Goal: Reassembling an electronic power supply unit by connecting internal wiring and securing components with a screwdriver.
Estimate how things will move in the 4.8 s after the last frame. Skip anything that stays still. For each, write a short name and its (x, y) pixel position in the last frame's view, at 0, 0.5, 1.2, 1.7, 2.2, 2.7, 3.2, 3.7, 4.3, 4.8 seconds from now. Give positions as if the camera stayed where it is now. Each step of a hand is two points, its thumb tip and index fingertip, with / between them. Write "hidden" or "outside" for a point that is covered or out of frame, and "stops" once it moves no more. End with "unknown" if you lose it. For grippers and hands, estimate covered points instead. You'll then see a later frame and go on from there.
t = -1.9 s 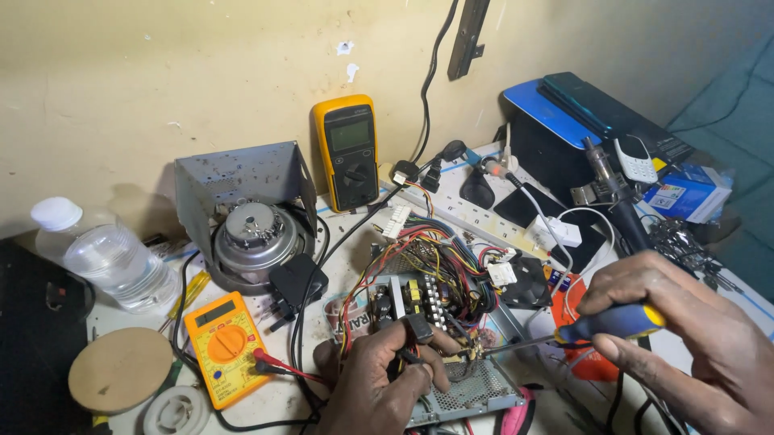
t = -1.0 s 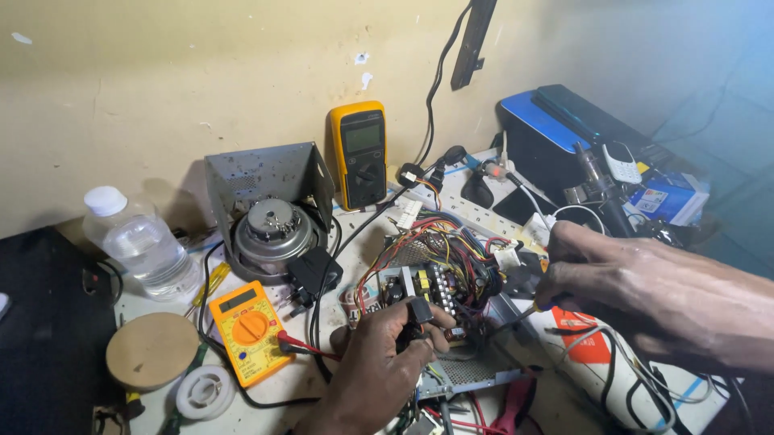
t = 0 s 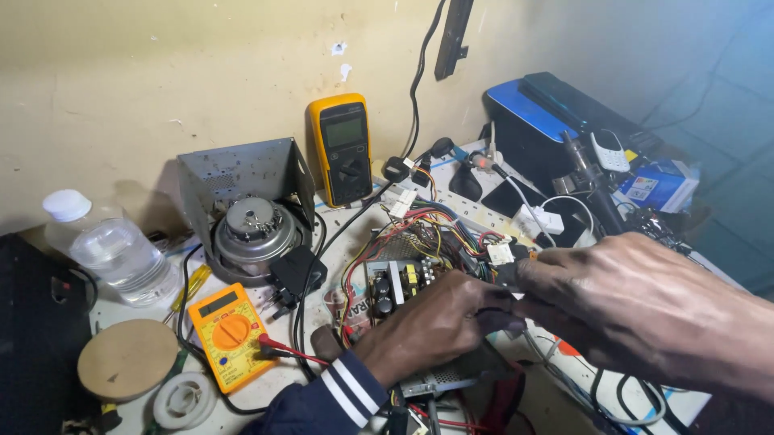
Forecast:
blue and yellow screwdriver: (527, 273) (522, 289) (532, 289) (541, 290) (523, 287) (535, 291) (532, 293) (529, 295) (666, 291) (602, 336)
left hand: (508, 316)/(532, 321) (515, 315)/(526, 317) (516, 321)/(519, 325) (515, 319)/(512, 334) (513, 318)/(515, 326) (515, 321)/(513, 330) (510, 321)/(500, 333) (506, 323)/(510, 333) (481, 306)/(486, 305) (473, 306)/(464, 264)
right hand: (545, 304)/(555, 308) (531, 294)/(556, 283) (520, 290)/(572, 267) (528, 280)/(564, 261) (531, 278)/(571, 274) (538, 294)/(553, 280) (575, 297)/(553, 259) (585, 296)/(543, 276) (740, 286)/(706, 276) (577, 374)/(575, 338)

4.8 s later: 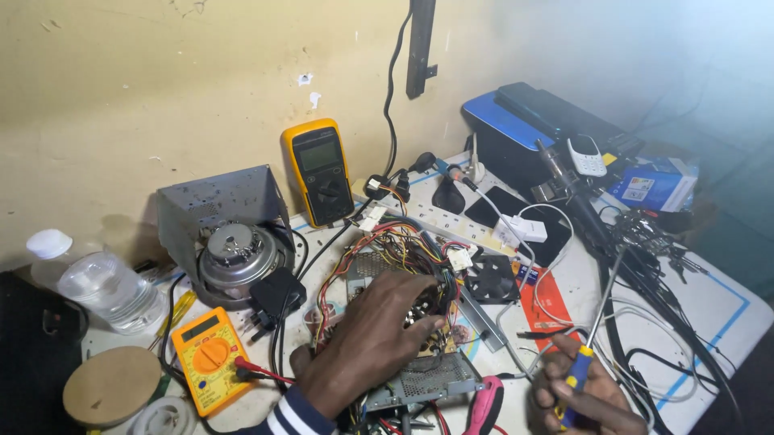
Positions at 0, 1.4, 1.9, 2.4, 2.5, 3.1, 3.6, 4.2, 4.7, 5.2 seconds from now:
blue and yellow screwdriver: (587, 349) (549, 272) (560, 283) (468, 303) (448, 320) (520, 307) (511, 311) (531, 305) hidden hidden
bundle of coloured power supply wires: (404, 244) (404, 244) (404, 244) (394, 262) (405, 295) (401, 311) (400, 291) stops
left hand: (440, 323)/(435, 281) (399, 333)/(404, 325) (380, 319)/(395, 307) (390, 309)/(395, 273) (391, 289)/(404, 255) (379, 323)/(380, 293) (219, 278)/(207, 251) (244, 270)/(229, 243) (242, 266)/(222, 238) (225, 277)/(212, 257)
right hand: (562, 390)/(560, 351) (508, 283)/(534, 295) (525, 290)/(542, 307) (441, 336)/(465, 335) (430, 348)/(406, 296) (475, 318)/(508, 333) (468, 319)/(493, 336) (478, 321)/(464, 306) (511, 311)/(463, 308) unknown

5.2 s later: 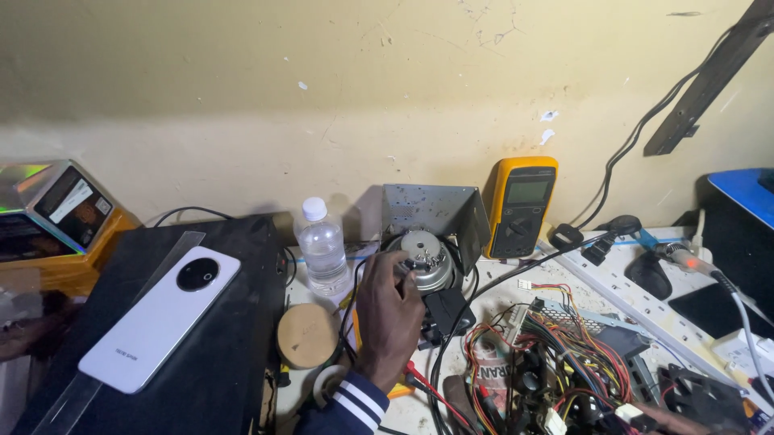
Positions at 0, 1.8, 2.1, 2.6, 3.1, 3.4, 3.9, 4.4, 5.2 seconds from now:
blue and yellow screwdriver: hidden outside outside outside outside outside outside (743, 343) (713, 313)
bundle of coloured power supply wires: (577, 356) (577, 356) (577, 356) (577, 356) (611, 374) (606, 374) (611, 377) stops
small metal screw: (408, 263) (536, 280) (545, 291) (564, 296) (705, 373) (677, 371) (644, 362) (658, 354) hidden
left hand: (412, 277)/(409, 255) (519, 284)/(516, 268) (536, 301)/(536, 285) (586, 326)/(602, 315) (629, 342)/(625, 313) (593, 364)/(620, 347) (595, 367)/(615, 351) stops

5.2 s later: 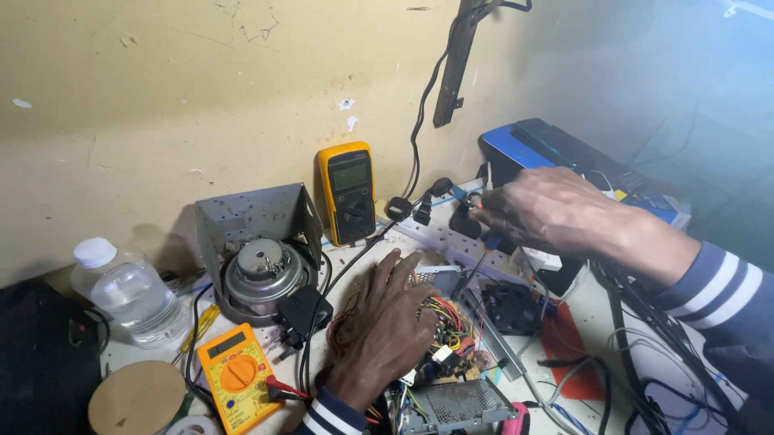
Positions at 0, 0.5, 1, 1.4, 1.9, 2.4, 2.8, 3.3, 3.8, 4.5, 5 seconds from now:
blue and yellow screwdriver: (490, 245) (486, 242) (486, 242) (485, 245) (482, 242) (478, 246) (585, 243) (537, 294) (524, 291) (613, 325) (619, 375)
black cooling fan: (512, 307) (512, 307) (512, 307) (512, 307) (512, 307) (512, 307) (512, 307) (515, 310) (510, 308) (549, 326) (527, 374)
bundle of coloured power supply wires: (443, 321) (452, 331) (452, 331) (452, 331) (452, 331) (452, 331) (452, 331) (432, 305) (422, 305) stops
left hand: (428, 315)/(440, 301) (480, 273)/(478, 255) (486, 260)/(478, 277) (470, 264)/(474, 284) (468, 263)/(446, 284) (457, 271)/(476, 273) (468, 286)/(468, 246) (464, 391)/(478, 367) (413, 393)/(469, 369) (405, 407)/(422, 389) outside/(424, 413)
right hand: (475, 218)/(516, 223) (483, 229)/(476, 228) (486, 230)/(477, 227) (470, 239)/(476, 231) (492, 239)/(479, 229) (473, 250)/(495, 227) (625, 236)/(647, 236) (522, 345)/(520, 280) (523, 335)/(510, 296) (547, 363)/(601, 354) (548, 403)/(596, 400)

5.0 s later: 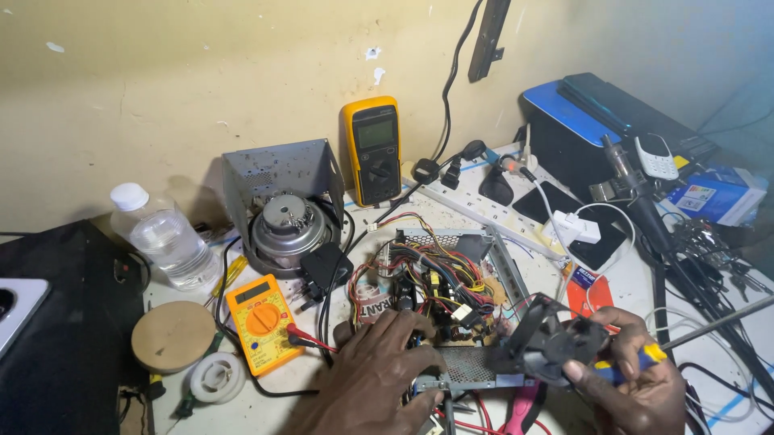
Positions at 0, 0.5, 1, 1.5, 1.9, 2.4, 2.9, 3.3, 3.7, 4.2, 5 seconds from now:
blue and yellow screwdriver: (656, 352) (614, 360) (605, 362) (622, 354) (578, 337) (566, 340) (578, 351) (584, 349) (609, 347) (604, 339) (619, 347)
black cooling fan: (551, 343) (501, 368) (500, 363) (522, 357) (486, 349) (468, 355) (472, 355) (485, 356) (492, 354) (491, 358) (508, 334)
left hand: (434, 398)/(440, 371) (437, 399)/(437, 378) (438, 362)/(451, 341) (430, 323)/(450, 314) (443, 330)/(452, 328) (464, 355)/(445, 331) (470, 360)/(454, 335) (473, 358)/(459, 339) (460, 346)/(463, 333) (426, 349)/(454, 345) (479, 353)/(476, 333)
right hand: (573, 374)/(626, 376) (531, 373)/(580, 384) (540, 393)/(583, 393) (565, 388)/(600, 382) (537, 391)/(557, 370) (509, 367)/(550, 371) (515, 362)/(564, 378) (522, 360)/(570, 375) (536, 361)/(591, 375) (544, 359)/(589, 364) (543, 364)/(598, 375)

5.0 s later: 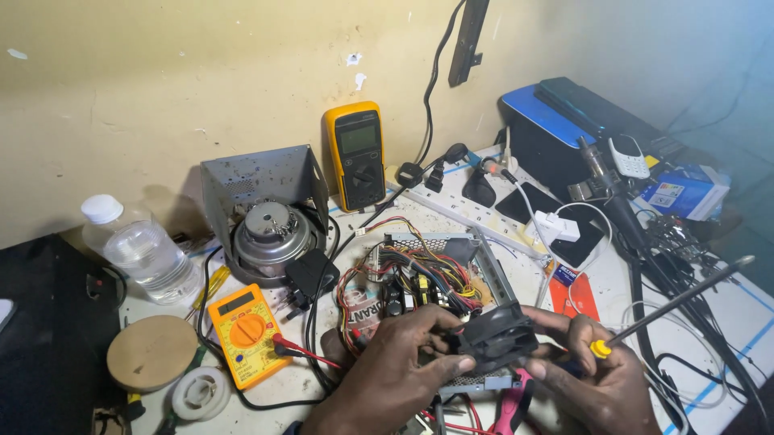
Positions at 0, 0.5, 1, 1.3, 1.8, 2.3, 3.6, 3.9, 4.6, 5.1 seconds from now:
blue and yellow screwdriver: (603, 347) (630, 356) (555, 369) (550, 369) (574, 359) (578, 374) (610, 347) (600, 282) (539, 275) (524, 257)
black cooling fan: (497, 340) (493, 361) (466, 369) (467, 368) (463, 365) (462, 348) (520, 342) (528, 279) (478, 273) (472, 258)
bundle of coloured power supply wires: (429, 268) (429, 268) (429, 268) (429, 268) (429, 268) (429, 268) (429, 268) (441, 278) (439, 295) (442, 294)
left hand: (469, 359)/(466, 339) (435, 350)/(469, 323) (415, 346)/(436, 335) (420, 337)/(441, 318) (464, 374)/(452, 339) (458, 335)/(451, 336) (453, 281)/(445, 290) (450, 344)/(441, 252) (419, 337)/(425, 286) (420, 326)/(430, 294)
right hand: (532, 366)/(584, 375) (541, 376)/(613, 384) (489, 382)/(544, 390) (492, 386)/(531, 387) (502, 365)/(562, 385) (507, 379)/(564, 395) (547, 339)/(587, 362) (556, 268)/(586, 300) (502, 282)/(529, 289) (484, 255)/(520, 273)

